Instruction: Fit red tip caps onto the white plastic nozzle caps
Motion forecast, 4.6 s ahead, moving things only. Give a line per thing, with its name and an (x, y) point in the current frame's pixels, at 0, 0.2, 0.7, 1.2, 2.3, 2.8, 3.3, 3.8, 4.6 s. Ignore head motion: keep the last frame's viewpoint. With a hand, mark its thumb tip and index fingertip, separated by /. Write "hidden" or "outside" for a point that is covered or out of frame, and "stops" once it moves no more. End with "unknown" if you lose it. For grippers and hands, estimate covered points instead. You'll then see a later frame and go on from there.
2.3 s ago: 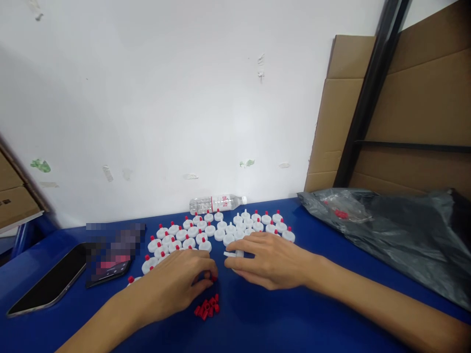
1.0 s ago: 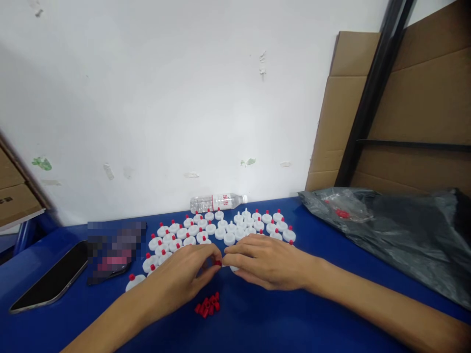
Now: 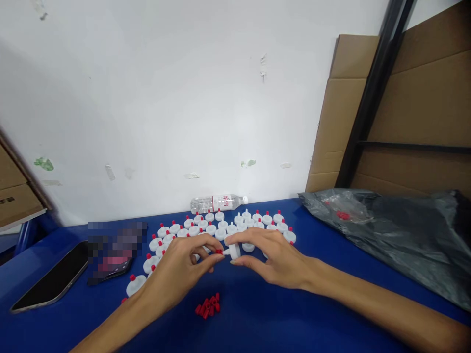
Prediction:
white plastic nozzle cap: (234, 251) (232, 251) (233, 257) (231, 258) (244, 254) (239, 252) (238, 253) (239, 255) (247, 244)
small red tip cap: (219, 252) (216, 251) (217, 261) (217, 262) (210, 246) (211, 250) (222, 256) (225, 255) (238, 245)
left hand: (224, 254)/(222, 255) (225, 256)/(221, 254) (225, 265)/(218, 263) (224, 269)/(219, 265) (210, 247)/(212, 250) (210, 252)/(214, 257) (221, 259)/(226, 258) (225, 257)/(229, 256) (220, 275)/(226, 281)
right hand: (235, 262)/(227, 243) (233, 264)/(225, 242) (233, 273)/(228, 248) (231, 275)/(231, 248) (240, 265)/(249, 252) (239, 262)/(237, 249) (238, 262)/(235, 250) (235, 269)/(234, 251) (243, 244)/(242, 243)

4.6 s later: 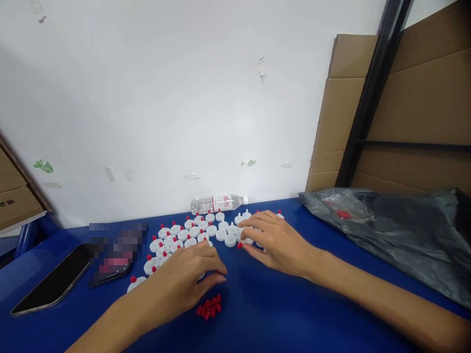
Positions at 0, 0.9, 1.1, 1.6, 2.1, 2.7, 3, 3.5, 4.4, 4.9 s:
white plastic nozzle cap: hidden hidden hidden (251, 237) (244, 239) (240, 253) (240, 252) (239, 260) hidden hidden
small red tip cap: hidden hidden hidden (222, 287) (221, 261) (223, 253) (224, 252) (226, 256) hidden hidden
left hand: (222, 276)/(228, 282) (218, 293)/(222, 298) (218, 296)/(224, 304) (216, 289)/(225, 291) (218, 265)/(222, 268) (221, 256)/(223, 258) (223, 256)/(224, 258) (219, 254)/(228, 261) (216, 257)/(223, 262) (216, 261)/(226, 260)
right hand: (245, 245)/(243, 243) (247, 237)/(252, 241) (247, 238)/(254, 245) (244, 239)/(246, 237) (243, 249)/(234, 233) (239, 264)/(231, 249) (239, 264)/(231, 248) (237, 272)/(231, 262) (248, 230)/(247, 235) (247, 232)/(254, 243)

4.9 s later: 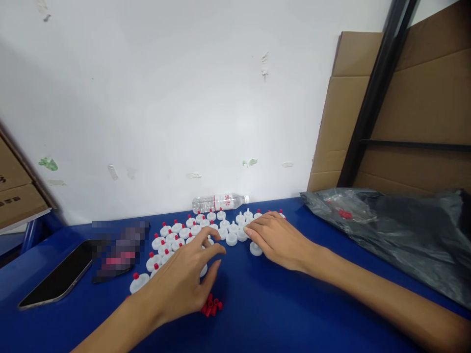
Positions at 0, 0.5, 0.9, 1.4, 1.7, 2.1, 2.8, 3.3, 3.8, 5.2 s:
white plastic nozzle cap: (242, 235) (242, 235) (242, 235) (251, 228) (241, 247) (238, 251) (237, 262) (240, 253) hidden hidden
small red tip cap: hidden hidden hidden (225, 260) (224, 248) (224, 249) (225, 261) (226, 254) hidden hidden
white plastic nozzle cap: (232, 239) (232, 239) (232, 239) (232, 239) (232, 239) (232, 239) (232, 239) (232, 239) (232, 239) (238, 258)
left hand: (217, 259)/(227, 258) (222, 299)/(223, 299) (219, 307)/(223, 308) (226, 264)/(228, 270) (222, 250)/(230, 247) (224, 252)/(230, 250) (226, 259)/(221, 281) (223, 258)/(225, 268) (219, 311)/(217, 306) (218, 251)/(217, 252)
right hand: (249, 231)/(255, 242) (248, 228)/(252, 237) (243, 246)/(235, 234) (244, 235)/(245, 225) (243, 252)/(228, 243) (239, 260)/(229, 247) (235, 275)/(228, 266) (236, 268)/(230, 263) (243, 241)/(236, 230) (233, 275)/(228, 259)

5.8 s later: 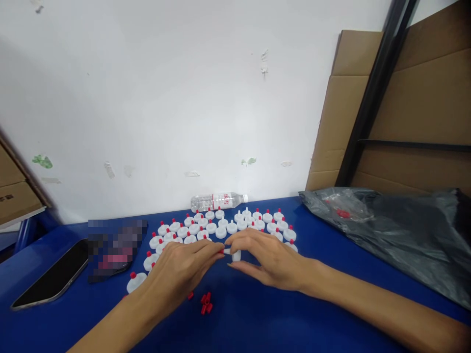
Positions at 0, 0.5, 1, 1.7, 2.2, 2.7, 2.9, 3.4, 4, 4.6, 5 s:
white plastic nozzle cap: (235, 254) (234, 257) (222, 249) (215, 257) stops
small red tip cap: (222, 252) (222, 255) (216, 244) stops
white plastic nozzle cap: (241, 226) (241, 226) hidden hidden hidden hidden (242, 225) (237, 254) (231, 255) (231, 257) (232, 251)
left hand: (218, 254)/(222, 253) (220, 257)/(225, 269) (215, 246)/(219, 246) (211, 246)/(211, 253) (183, 295)/(191, 296) (189, 295)/(193, 296) (188, 293)/(195, 295) (214, 254)/(212, 263) (222, 248)/(217, 254) (225, 249)/(221, 256) (223, 246)/(219, 248)
right hand: (235, 267)/(229, 255) (244, 262)/(236, 273) (232, 261)/(227, 249) (244, 235)/(238, 223) (243, 234)/(235, 222) (246, 222)/(236, 222) (244, 233)/(236, 232) (234, 266)/(229, 255) (233, 274)/(225, 270) (234, 273)/(226, 270) (235, 264)/(223, 260)

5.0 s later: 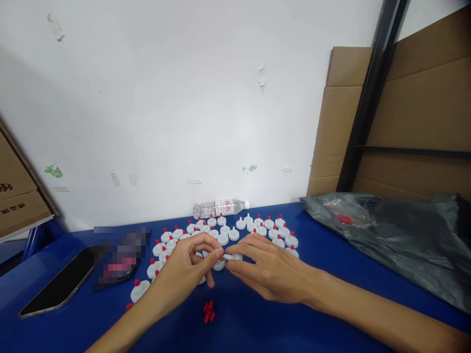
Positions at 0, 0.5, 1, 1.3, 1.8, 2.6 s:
white plastic nozzle cap: (235, 258) (236, 253) (237, 256) (237, 260) (235, 269) (241, 226)
small red tip cap: (221, 258) (221, 258) (224, 256) (224, 261) (224, 264) (243, 219)
left hand: (226, 253)/(222, 255) (225, 249)/(221, 257) (225, 253)/(226, 263) (227, 257)/(227, 272) (229, 264)/(224, 286) (217, 243)/(221, 248)
right hand: (238, 271)/(226, 267) (246, 264)/(228, 261) (249, 260)/(242, 271) (242, 268)/(244, 280) (242, 274)/(246, 288) (246, 237)/(238, 224)

